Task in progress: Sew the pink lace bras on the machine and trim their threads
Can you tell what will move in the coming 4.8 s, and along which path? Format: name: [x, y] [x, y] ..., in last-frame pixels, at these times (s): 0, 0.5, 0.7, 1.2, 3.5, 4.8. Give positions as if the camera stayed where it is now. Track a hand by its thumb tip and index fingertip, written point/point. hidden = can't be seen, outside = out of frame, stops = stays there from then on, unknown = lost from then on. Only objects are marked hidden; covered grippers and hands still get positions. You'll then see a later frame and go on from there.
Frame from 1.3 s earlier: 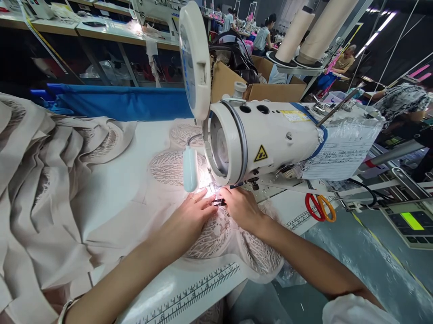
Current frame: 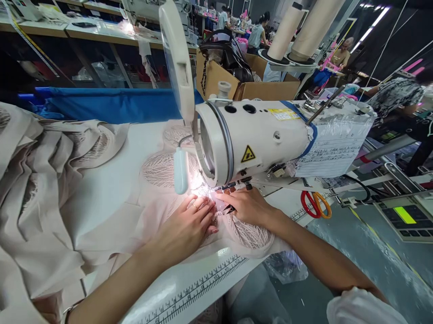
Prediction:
pink lace bra: [218, 216] [217, 211] [218, 211] [216, 207] stops
pink lace bra: [162, 166] [162, 166] [162, 166] [162, 166] [87, 161] outside
black thread snips: [229, 210] [229, 207] [230, 206] hidden hidden [214, 312]
left hand: [216, 222]/[217, 210] [217, 223]/[213, 208] [214, 219]/[216, 204] [215, 222]/[214, 203] outside/[55, 123] unknown

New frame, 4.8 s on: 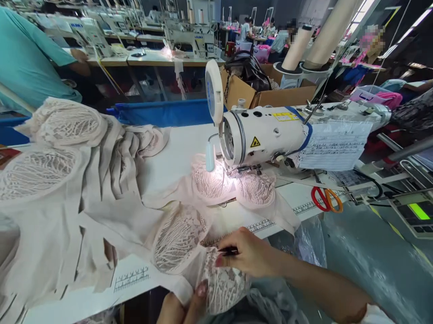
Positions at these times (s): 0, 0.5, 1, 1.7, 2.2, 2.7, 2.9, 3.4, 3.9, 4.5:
pink lace bra: [198, 257] [236, 309] [253, 319] outside outside [272, 293] [264, 286] [249, 301] [240, 279] [241, 288]
black thread snips: [229, 251] [263, 275] [261, 262] [272, 247] [264, 269] [293, 294] [288, 306] [279, 289] [285, 274] [294, 263]
right hand: [213, 262]/[234, 262] [247, 287]/[257, 290] [251, 286]/[262, 279] [265, 262]/[276, 262] [260, 302]/[258, 284] [271, 308]/[281, 313] [262, 299]/[264, 307] [263, 284]/[266, 290] [270, 260]/[265, 264] [279, 276]/[278, 276]

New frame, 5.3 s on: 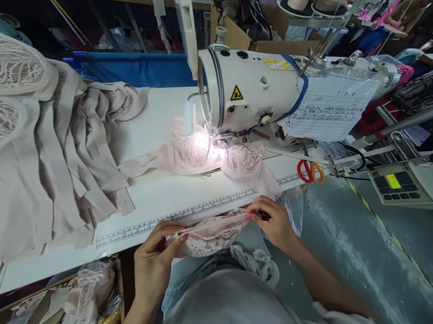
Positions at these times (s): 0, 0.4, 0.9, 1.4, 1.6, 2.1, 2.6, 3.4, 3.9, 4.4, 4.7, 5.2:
pink lace bra: [213, 234] [223, 241] [233, 238] [234, 236] [234, 236] [230, 234] [227, 235] [215, 232] [213, 233] [219, 236] [228, 242] [230, 241]
black thread snips: [262, 215] [254, 234] [255, 235] [257, 228] [257, 226] [253, 224] [260, 220] [266, 213] [269, 208] [281, 207] [255, 235] [253, 229]
left hand: [185, 234]/[183, 235] [222, 254]/[221, 232] [226, 236]/[224, 248] [226, 234]/[224, 246] [226, 231]/[221, 245] [232, 228]/[232, 230] [217, 230]/[220, 232] [186, 237]/[180, 242] [183, 233]/[180, 234] [183, 238]/[180, 237] [225, 249]/[227, 239] [234, 235]/[235, 242]
right hand: [246, 213]/[245, 215] [238, 239]/[243, 242] [239, 237]/[242, 230] [238, 230]/[242, 229] [238, 229]/[247, 229] [235, 229]/[241, 224] [244, 218]/[244, 223] [249, 214]/[251, 209] [251, 207]/[252, 211] [263, 217]/[264, 217] [242, 242]/[246, 243] [235, 233]/[238, 237]

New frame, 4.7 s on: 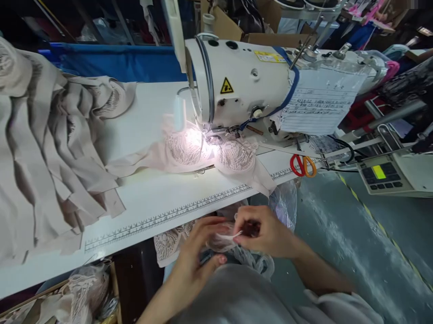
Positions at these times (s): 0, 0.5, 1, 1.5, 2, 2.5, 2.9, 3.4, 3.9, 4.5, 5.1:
pink lace bra: [223, 238] [225, 237] [222, 237] [224, 234] [231, 244] [201, 247] [207, 233] hidden hidden hidden hidden
black thread snips: [250, 229] [248, 224] [231, 224] [243, 220] [262, 251] [237, 227] [231, 241] [229, 194] [228, 157] [226, 160] [226, 154]
left hand: [221, 245]/[223, 235] [230, 231]/[231, 237] [228, 227]/[230, 232] [225, 228]/[228, 233] [213, 231]/[218, 206] unknown
right hand: [237, 238]/[242, 238] [231, 229]/[234, 233] [231, 222]/[229, 227] [232, 221]/[236, 223] [247, 277]/[259, 261] [227, 230]/[238, 233] [224, 223]/[224, 222] [227, 144]/[228, 141] [233, 152]/[214, 150] [229, 157]/[215, 152] [228, 154]/[220, 151]

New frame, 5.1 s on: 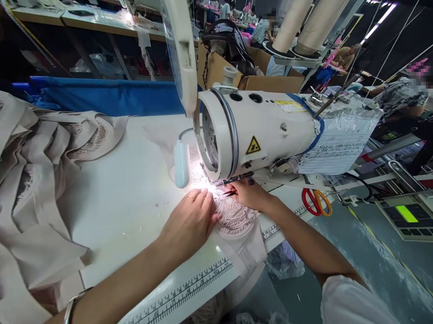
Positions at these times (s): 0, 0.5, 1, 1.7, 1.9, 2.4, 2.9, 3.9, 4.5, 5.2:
pink lace bra: [215, 198] [214, 201] [210, 202] [208, 200] [207, 200] [196, 196] [197, 196] [197, 190] [189, 187] [173, 181]
black thread snips: [230, 192] [230, 201] [228, 201] [234, 204] [236, 205] [235, 207] [234, 207] [234, 208] [235, 208] [234, 204]
left hand: [216, 209]/[213, 200] [210, 209]/[213, 192] [192, 198]/[207, 189] [211, 212]/[219, 201] [212, 210]/[221, 203] [207, 205]/[213, 205] [203, 204]/[214, 200] [210, 207]/[209, 189] [205, 206]/[216, 200] [197, 194]/[211, 191]
right hand: [232, 192]/[223, 189] [236, 192]/[216, 190] [231, 193]/[218, 193] [229, 195]/[222, 200] [227, 196]/[221, 202] [231, 194]/[217, 199] [231, 193]/[216, 198] [226, 197]/[216, 201] [225, 201]/[220, 204] [233, 193]/[218, 196]

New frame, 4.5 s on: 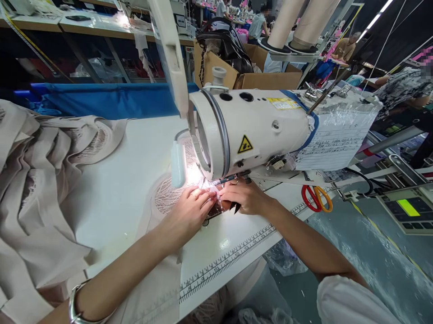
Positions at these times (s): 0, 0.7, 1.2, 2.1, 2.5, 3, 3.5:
pink lace bra: [186, 187] [168, 182] [125, 185] stops
pink lace bra: hidden hidden hidden outside [202, 255] [209, 253] [211, 255]
black thread snips: [235, 207] [234, 202] [238, 213] outside [236, 281] [227, 250] [222, 256]
left hand: [205, 206]/[216, 199] [196, 194]/[210, 190] [147, 174]/[129, 153] [77, 316]/[91, 300] [207, 282]/[200, 290] [199, 278]/[203, 291] [197, 271]/[202, 279]
right hand: [225, 199]/[220, 203] [232, 192]/[218, 196] [241, 200]/[226, 209] outside [218, 258]/[217, 270] [211, 252]/[212, 259] [204, 262]/[216, 264]

